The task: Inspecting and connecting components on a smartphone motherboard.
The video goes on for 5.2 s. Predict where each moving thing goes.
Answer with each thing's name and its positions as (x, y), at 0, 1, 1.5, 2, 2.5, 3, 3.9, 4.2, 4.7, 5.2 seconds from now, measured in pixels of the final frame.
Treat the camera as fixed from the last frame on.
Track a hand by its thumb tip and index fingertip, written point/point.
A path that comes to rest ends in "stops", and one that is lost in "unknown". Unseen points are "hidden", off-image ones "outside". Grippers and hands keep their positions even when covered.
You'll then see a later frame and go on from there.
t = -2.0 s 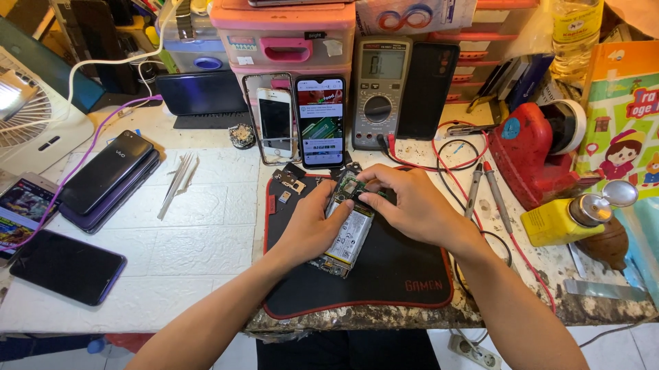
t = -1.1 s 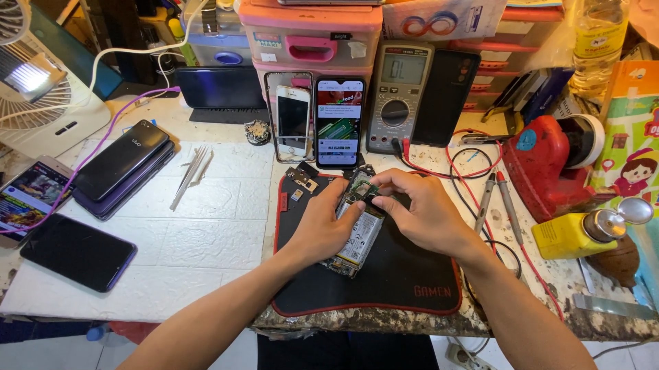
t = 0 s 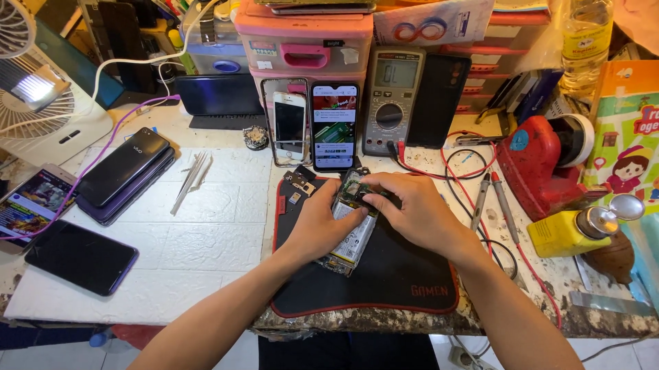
green phone motherboard: (357, 189) (360, 194) (355, 191) (355, 190) (360, 184) (373, 199) (374, 201) (369, 197) (370, 197) (373, 200)
left hand: (367, 209)/(355, 196) (368, 212)/(359, 204) (364, 212)/(354, 189) (363, 213)/(349, 179) (347, 194)/(347, 169) (352, 197)/(355, 193) (355, 197)/(358, 195) (349, 197)/(354, 193) (351, 199)/(355, 196) (354, 201)/(357, 200)
right hand: (369, 194)/(356, 183) (369, 199)/(354, 190) (368, 197)/(354, 190) (368, 196)/(354, 190) (368, 200)/(367, 185) (362, 212)/(371, 201) (366, 213)/(373, 210) (374, 215)/(372, 201) (370, 217)/(370, 202) (359, 216)/(375, 210)

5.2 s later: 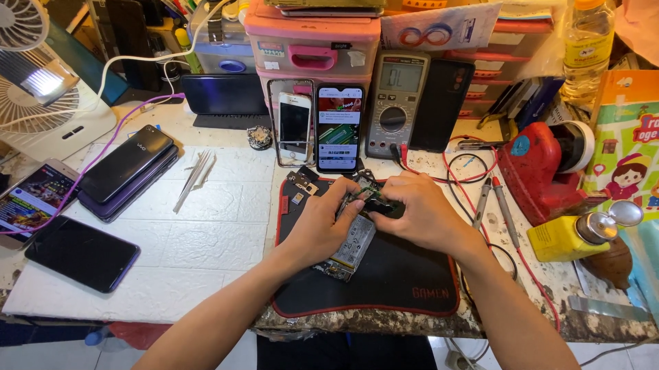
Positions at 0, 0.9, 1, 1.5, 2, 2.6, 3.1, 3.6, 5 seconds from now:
opened smartphone with exposed battery: (350, 238) (347, 246) (347, 247) (358, 235) (365, 231) (365, 231) (365, 231) (365, 231) (369, 237)
green phone motherboard: (379, 201) (381, 213) (384, 214) (391, 209) (391, 209) (391, 209) (391, 209) (391, 209) (397, 209)
left hand: (359, 202)/(362, 202) (362, 218)/(357, 180) (368, 225)/(362, 182) (345, 202)/(355, 172) (355, 208)/(365, 180) (353, 207)/(358, 183) (348, 206)/(352, 183) (352, 212)/(352, 183) (368, 219)/(380, 214)
right hand: (363, 217)/(379, 212) (471, 169)/(481, 171) (490, 188)/(504, 191) (477, 203)/(488, 192) (490, 185)/(504, 184) (484, 197)/(497, 195) (485, 173)/(503, 178) (401, 200)/(410, 210) (401, 215)/(406, 219)

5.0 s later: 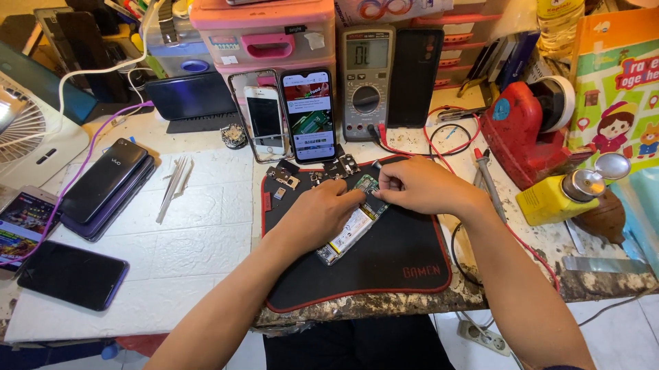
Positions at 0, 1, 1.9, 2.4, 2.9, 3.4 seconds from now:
left hand: (351, 205)/(363, 198) (349, 204)/(357, 208) (349, 204)/(359, 207) (357, 211)/(364, 214) (359, 210)/(362, 215) (360, 206)/(376, 202)

